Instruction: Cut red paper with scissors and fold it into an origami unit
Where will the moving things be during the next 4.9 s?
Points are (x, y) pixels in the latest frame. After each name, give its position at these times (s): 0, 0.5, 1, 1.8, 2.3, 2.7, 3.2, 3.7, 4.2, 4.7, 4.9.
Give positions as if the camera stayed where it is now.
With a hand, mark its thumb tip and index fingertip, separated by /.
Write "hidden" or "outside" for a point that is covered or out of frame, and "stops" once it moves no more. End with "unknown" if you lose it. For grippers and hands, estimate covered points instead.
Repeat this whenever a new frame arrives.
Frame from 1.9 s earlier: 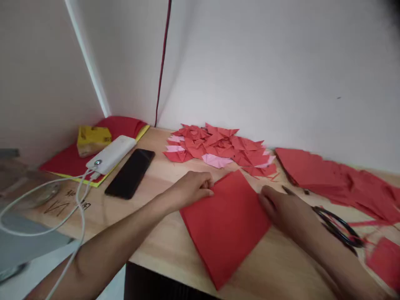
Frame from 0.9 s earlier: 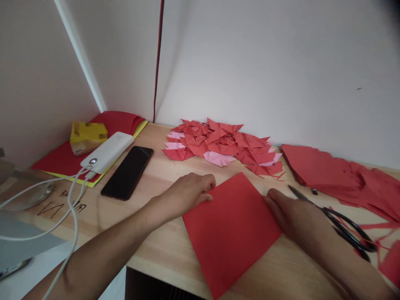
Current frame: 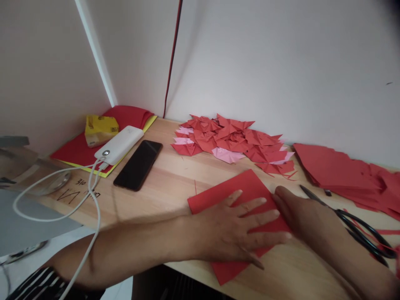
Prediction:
left hand: (267, 266)/(288, 237) (265, 262)/(276, 231) (262, 265)/(274, 231) (263, 264)/(268, 235) (262, 264)/(267, 234) (259, 261)/(268, 233) (263, 264)/(274, 235) (250, 279)/(268, 254) outside/(245, 287) outside/(238, 285) outside/(238, 285)

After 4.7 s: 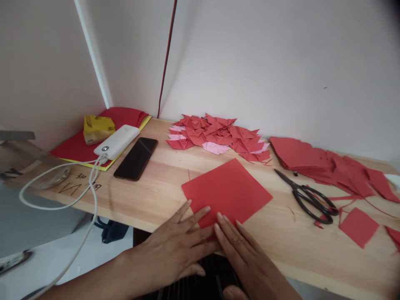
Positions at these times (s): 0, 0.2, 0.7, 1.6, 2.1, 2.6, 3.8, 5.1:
left hand: (204, 275)/(224, 243) (202, 268)/(224, 243) (195, 265)/(216, 248) (193, 255)/(216, 248) (208, 247)/(214, 221) (213, 238)/(216, 199) (214, 238)/(217, 199) (225, 188)/(227, 158)
right hand: (224, 279)/(220, 229) (236, 260)/(232, 222) (268, 228)/(272, 196) (257, 239)/(257, 206) (260, 231)/(262, 200) (256, 233)/(258, 200) (227, 280)/(215, 230) (260, 190)/(259, 182)

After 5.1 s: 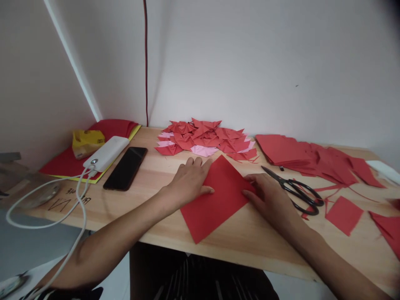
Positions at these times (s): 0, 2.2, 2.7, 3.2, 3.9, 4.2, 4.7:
folded red paper sheet: (214, 196) (206, 150) (209, 151) (211, 152) (211, 148) (211, 146) (210, 144)
black scissors: (289, 186) hidden (245, 239) (250, 226) (262, 212) (261, 209) (264, 208)
left hand: (212, 190)/(213, 160) (197, 152)/(201, 147) stops

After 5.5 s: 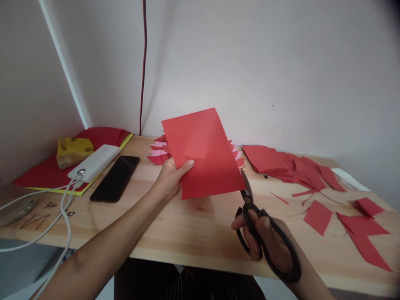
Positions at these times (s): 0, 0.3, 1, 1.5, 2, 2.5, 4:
folded red paper sheet: (203, 154) (203, 154) (206, 157) (209, 161) (208, 161) (209, 162) (215, 173)
black scissors: (254, 213) (253, 213) (253, 215) (256, 211) (257, 211) (255, 211) (264, 225)
left hand: (195, 161)/(196, 156) (195, 161)/(196, 156) (199, 164)/(199, 160) (200, 167)/(201, 162) (200, 167)/(202, 161) (201, 168)/(202, 162) (206, 175)/(208, 168)
right hand: (256, 216)/(234, 227) (255, 211)/(234, 226) (262, 215)/(233, 224) (262, 210)/(236, 219) (259, 205)/(240, 223) (259, 209)/(237, 222) (273, 221)/(242, 241)

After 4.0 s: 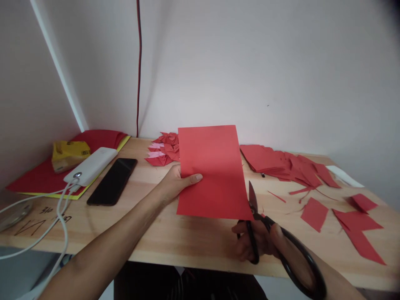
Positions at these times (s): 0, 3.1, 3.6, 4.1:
folded red paper sheet: (212, 173) (213, 182) (214, 179) (214, 184)
black scissors: (261, 224) (272, 202) (268, 201) (267, 204)
left hand: (203, 176)/(205, 169) (190, 164)/(195, 157) (190, 160)/(194, 155) (195, 163)/(196, 160)
right hand: (270, 219)/(241, 240) (307, 210)/(255, 238) (291, 204)/(256, 233) (280, 205)/(254, 233)

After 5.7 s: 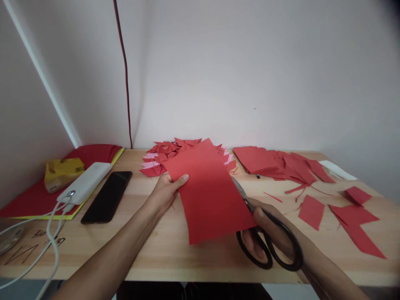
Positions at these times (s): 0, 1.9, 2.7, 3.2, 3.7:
black scissors: (254, 214) hidden (253, 208) (254, 207) (250, 203)

